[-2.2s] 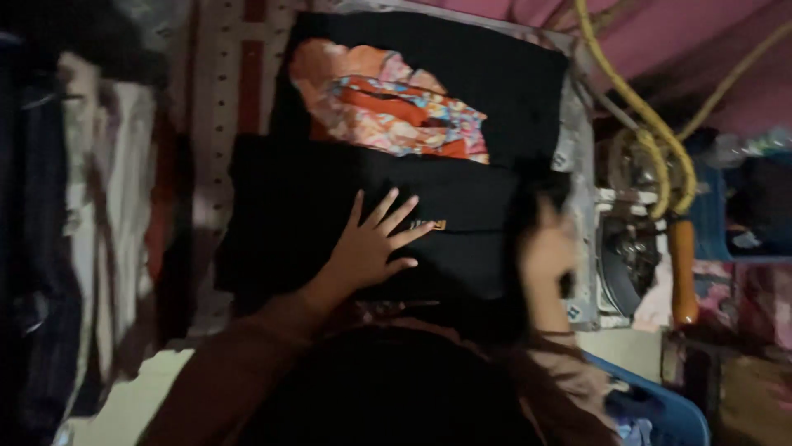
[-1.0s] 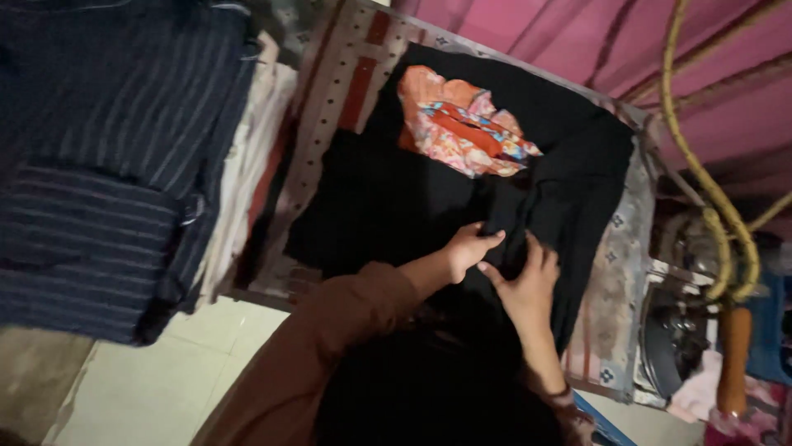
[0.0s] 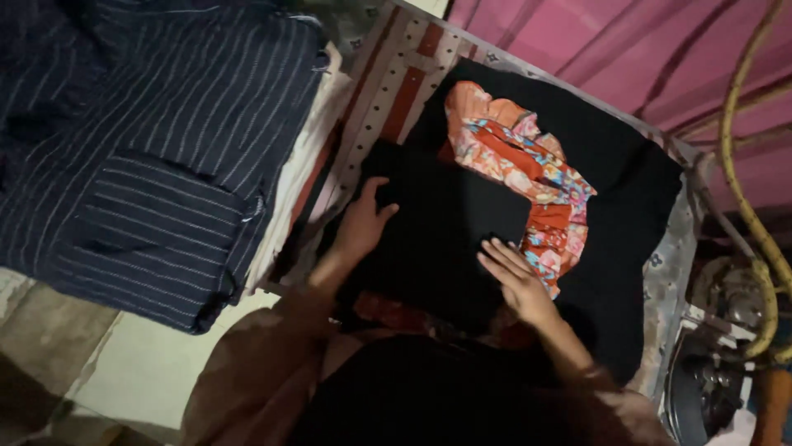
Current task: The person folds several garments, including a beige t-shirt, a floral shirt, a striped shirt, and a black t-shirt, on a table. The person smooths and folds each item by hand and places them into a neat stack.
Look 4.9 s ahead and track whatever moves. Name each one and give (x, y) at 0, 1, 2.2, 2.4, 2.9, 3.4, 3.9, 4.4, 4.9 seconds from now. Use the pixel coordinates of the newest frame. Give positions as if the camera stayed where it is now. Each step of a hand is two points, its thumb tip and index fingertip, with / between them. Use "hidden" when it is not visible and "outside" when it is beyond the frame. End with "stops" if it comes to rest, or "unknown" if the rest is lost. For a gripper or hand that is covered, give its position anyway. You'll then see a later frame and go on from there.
black t-shirt with orange print: (433, 235) (532, 188) (473, 229) (476, 229) (481, 229) (469, 231) (475, 235) (473, 234) (498, 213)
left hand: (394, 207)/(381, 180) (442, 212)/(453, 199) (451, 134)/(442, 124) (449, 140)/(442, 101) (429, 195)/(420, 192) (404, 241)/(389, 220) (471, 129)/(450, 131) (434, 202)/(410, 192) (425, 210)/(412, 189)
right hand: (498, 281)/(478, 258) (656, 208)/(669, 191) (568, 190)/(562, 190) (562, 194)/(570, 189) (526, 259)/(551, 252) (532, 288)/(549, 278) (565, 189)/(555, 196) (553, 204)/(558, 210) (576, 188)/(595, 173)

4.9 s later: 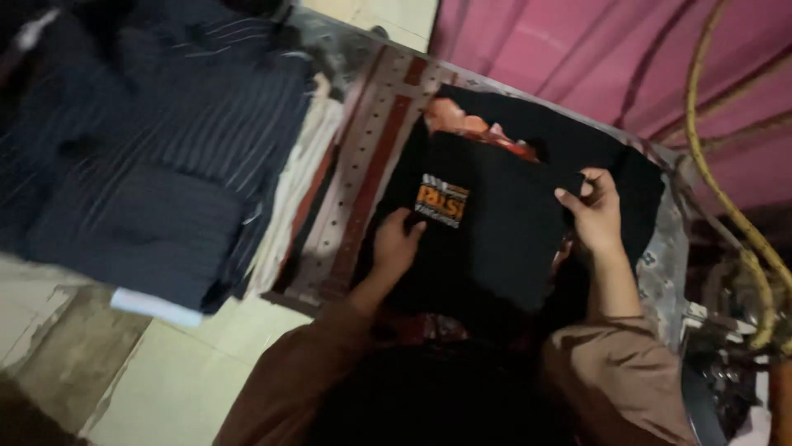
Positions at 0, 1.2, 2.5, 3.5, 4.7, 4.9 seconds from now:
black t-shirt with orange print: (489, 223) (223, 69) (200, 140) (183, 150) stops
orange floral garment: (476, 128) (476, 128) (476, 128) (464, 226) (490, 235) (479, 239)
left hand: (421, 224)/(408, 207) outside (206, 195)/(177, 138) (376, 276)/(353, 262) (410, 177)/(408, 173) (423, 208)/(400, 194)

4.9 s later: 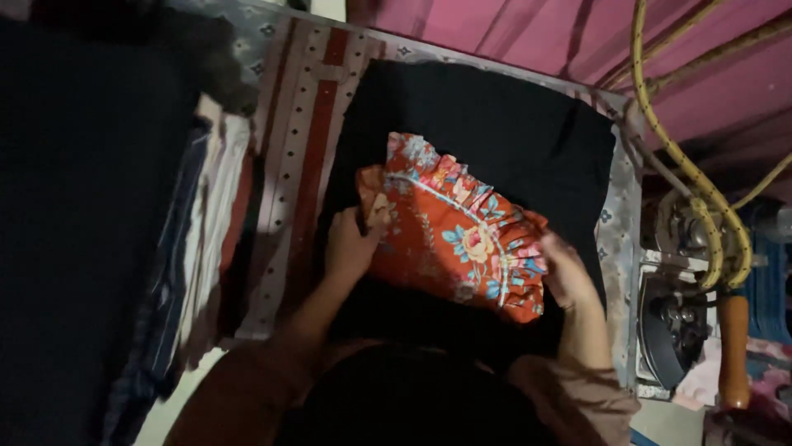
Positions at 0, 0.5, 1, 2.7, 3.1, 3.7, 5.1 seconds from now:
orange floral garment: (452, 233) (452, 230) (443, 229) (447, 250) outside (63, 224) (68, 219)
plain black garment: (507, 142) (507, 142) (507, 142) (507, 142) (507, 142) (507, 142) (457, 212)
left hand: (384, 220)/(358, 205) (410, 213)/(389, 210) (387, 241)/(370, 236) (385, 247)/(388, 233) outside outside (338, 321)/(324, 307)
right hand: (543, 232)/(526, 224) (518, 223)/(518, 220) (518, 215)/(516, 212) (510, 273)/(498, 269) outside (125, 114)/(99, 110) (530, 361)/(556, 355)

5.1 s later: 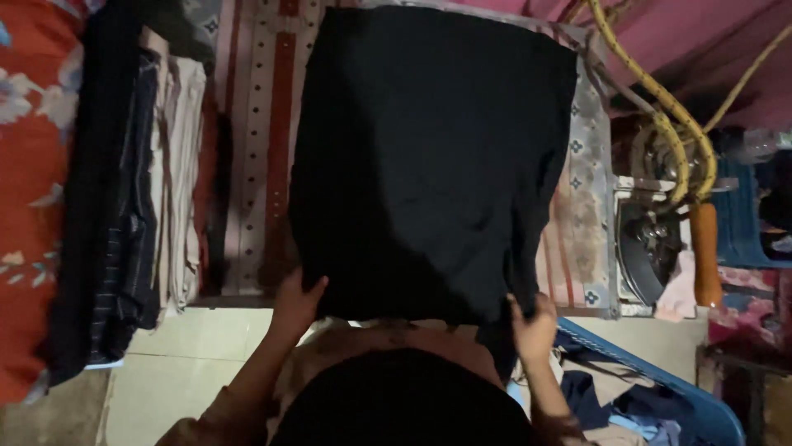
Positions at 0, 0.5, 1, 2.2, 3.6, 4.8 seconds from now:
plain black garment: (433, 167) (439, 180) (439, 124) (434, 173) (428, 199) (434, 193)
left hand: (326, 280)/(311, 270) (312, 257)/(305, 237) (315, 208)/(285, 191) (303, 231)/(273, 227) (300, 146)/(322, 131) (408, 239)/(414, 205)
right hand: (517, 299)/(541, 290) (585, 269)/(583, 247) (527, 248)/(550, 221) (572, 241)/(592, 244) (569, 238)/(575, 236) (535, 202)/(554, 190)

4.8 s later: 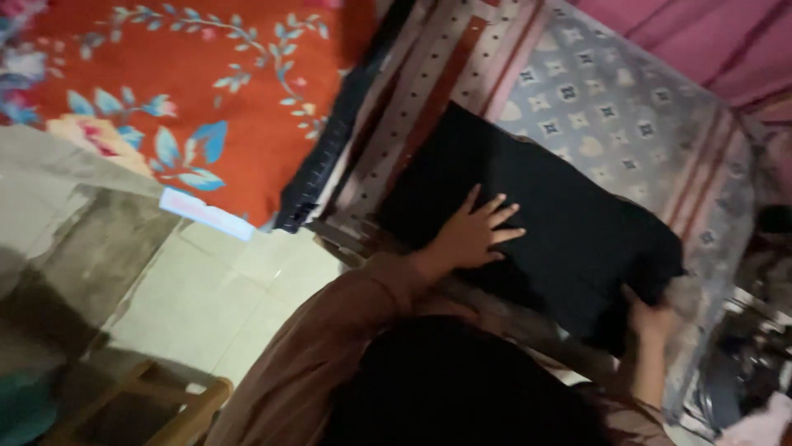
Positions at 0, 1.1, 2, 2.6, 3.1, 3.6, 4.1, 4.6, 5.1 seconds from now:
plain black garment: (532, 229) (493, 213) (484, 222) (486, 215) (484, 202) (483, 201) (480, 213) (488, 203) (495, 206)
left hand: (500, 260)/(523, 233) (372, 256)/(378, 246) (337, 312)/(337, 303) (481, 259)/(483, 248) (484, 250)/(483, 227) (458, 236)/(466, 224) (461, 256)/(460, 226) (447, 294)/(458, 244) (443, 255)/(453, 222)
right hand: (627, 284)/(651, 282) (583, 263)/(575, 239) (606, 284)/(593, 255) (532, 163)/(538, 154) (543, 205)/(533, 154) (515, 156)/(519, 127) (535, 156)/(540, 124) (570, 241)/(547, 238) (587, 224)/(554, 207)

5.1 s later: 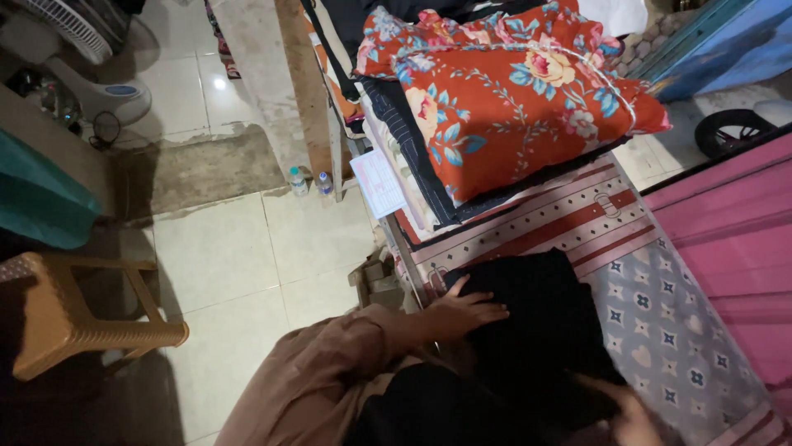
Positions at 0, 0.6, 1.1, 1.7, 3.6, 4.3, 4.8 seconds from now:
plain black garment: (538, 334) (568, 356) (523, 334) (529, 325) (607, 62) (504, 149) (502, 160)
left hand: (476, 333)/(506, 315) (527, 299)/(550, 275) (515, 253)/(508, 227) (452, 356)/(462, 300) (600, 135)/(607, 129) (467, 180)/(481, 182) (382, 139)/(360, 111)
right hand: (601, 412)/(583, 376) (659, 392)/(635, 379) (622, 372)/(610, 356) (562, 416)/(554, 388) unknown

